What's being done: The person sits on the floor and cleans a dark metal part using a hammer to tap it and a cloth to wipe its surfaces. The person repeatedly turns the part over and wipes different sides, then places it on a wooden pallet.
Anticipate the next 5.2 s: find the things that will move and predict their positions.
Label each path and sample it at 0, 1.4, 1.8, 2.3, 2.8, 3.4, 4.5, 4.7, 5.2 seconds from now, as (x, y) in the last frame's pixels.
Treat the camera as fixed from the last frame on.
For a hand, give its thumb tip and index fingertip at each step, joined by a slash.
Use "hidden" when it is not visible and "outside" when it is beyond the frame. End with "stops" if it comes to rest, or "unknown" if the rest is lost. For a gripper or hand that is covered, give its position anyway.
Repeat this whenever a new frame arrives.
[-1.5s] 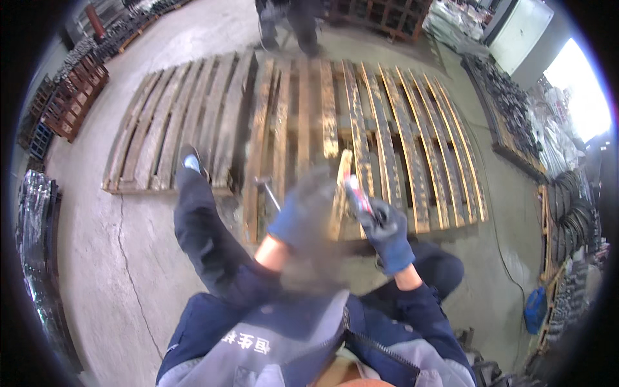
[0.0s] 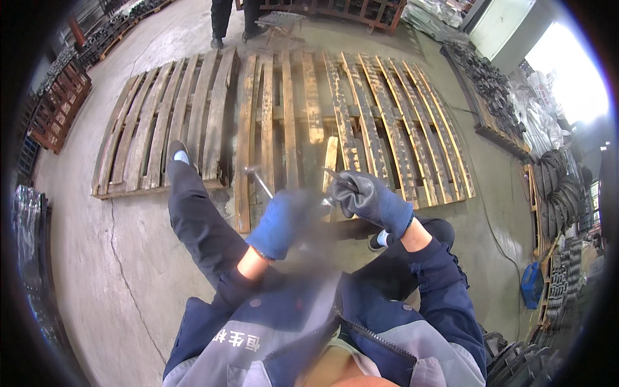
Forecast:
red and silver glue tube: (327, 202) (330, 199) (332, 206) (336, 228) (327, 217) (334, 224) (293, 216) (280, 195) (280, 200)
thin flat metal blade: (334, 174) (372, 209) (370, 214) (367, 220) (363, 227) (360, 231) (357, 198) (356, 219) (365, 230)
left hand: (318, 210)/(321, 197) (328, 206)/(334, 184) (333, 212)/(339, 194) (336, 234)/(348, 208) (321, 220)/(335, 199) (328, 228)/(344, 206) (297, 196)/(306, 205) (286, 175)/(295, 184) (276, 179)/(289, 186)
right hand: (333, 197)/(329, 186) (363, 204)/(357, 195) (357, 224)/(361, 212) (352, 243)/(356, 227) (362, 239)/(360, 226) (366, 245)/(366, 236) (359, 217)/(353, 219) (355, 227)/(346, 236) (357, 241)/(352, 242)

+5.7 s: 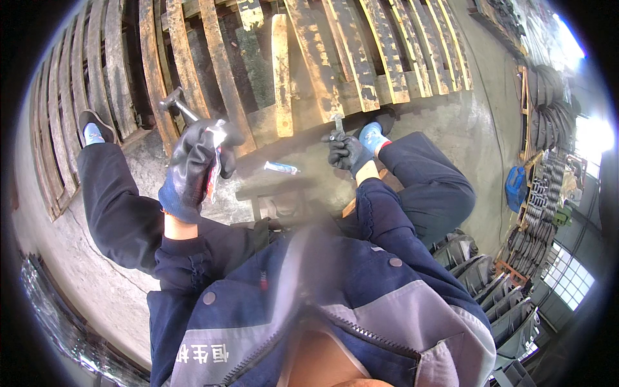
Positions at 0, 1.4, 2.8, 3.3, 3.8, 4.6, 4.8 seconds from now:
red and silver glue tube: (215, 161) (241, 192) (235, 231) (253, 219) (270, 193) (279, 183) (289, 181)
thin flat metal blade: (339, 126) (275, 201) (291, 172) (282, 231) (296, 142) (319, 147) (322, 140)
small red tube cap: hidden hidden (286, 173) (277, 193) (292, 180) (302, 171) (304, 169)
left hand: (204, 138)/(226, 129) (230, 241)/(229, 185) (209, 246)/(233, 225) (235, 231)/(248, 206) (258, 219)/(248, 187) (298, 170)/(292, 174) (301, 175)/(290, 172)
right hand: (335, 133)/(326, 138) (318, 209)/(288, 190) (262, 241)/(241, 181) (250, 242)/(218, 222) (279, 182)/(282, 166) (306, 182)/(307, 173) (320, 165)/(317, 156)

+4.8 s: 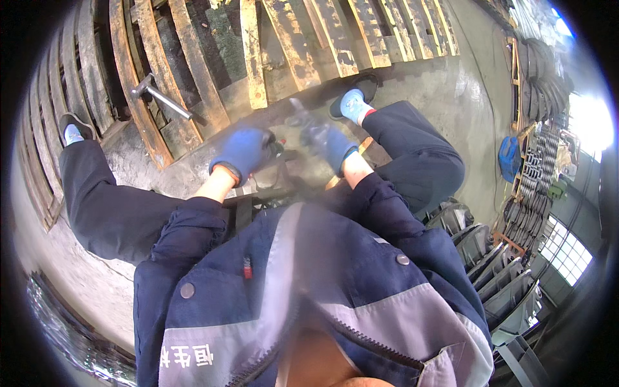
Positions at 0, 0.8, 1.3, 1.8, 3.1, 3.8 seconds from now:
thin flat metal blade: (300, 109) (322, 96) (316, 93) hidden (306, 100) (304, 110)
dark metal housing with machined flange: hidden hidden hidden (179, 311) (78, 262) (189, 54)
left hand: (279, 147)/(267, 145) (261, 159)/(255, 159) (261, 154)/(256, 152) (60, 288)/(54, 284) (78, 271)/(70, 263) (200, 78)/(200, 73)
right hand: (299, 135)/(296, 126) (324, 117)/(319, 110) (318, 110)/(323, 103) (303, 123)/(304, 119) (301, 108)/(300, 107) (304, 116)/(303, 114)

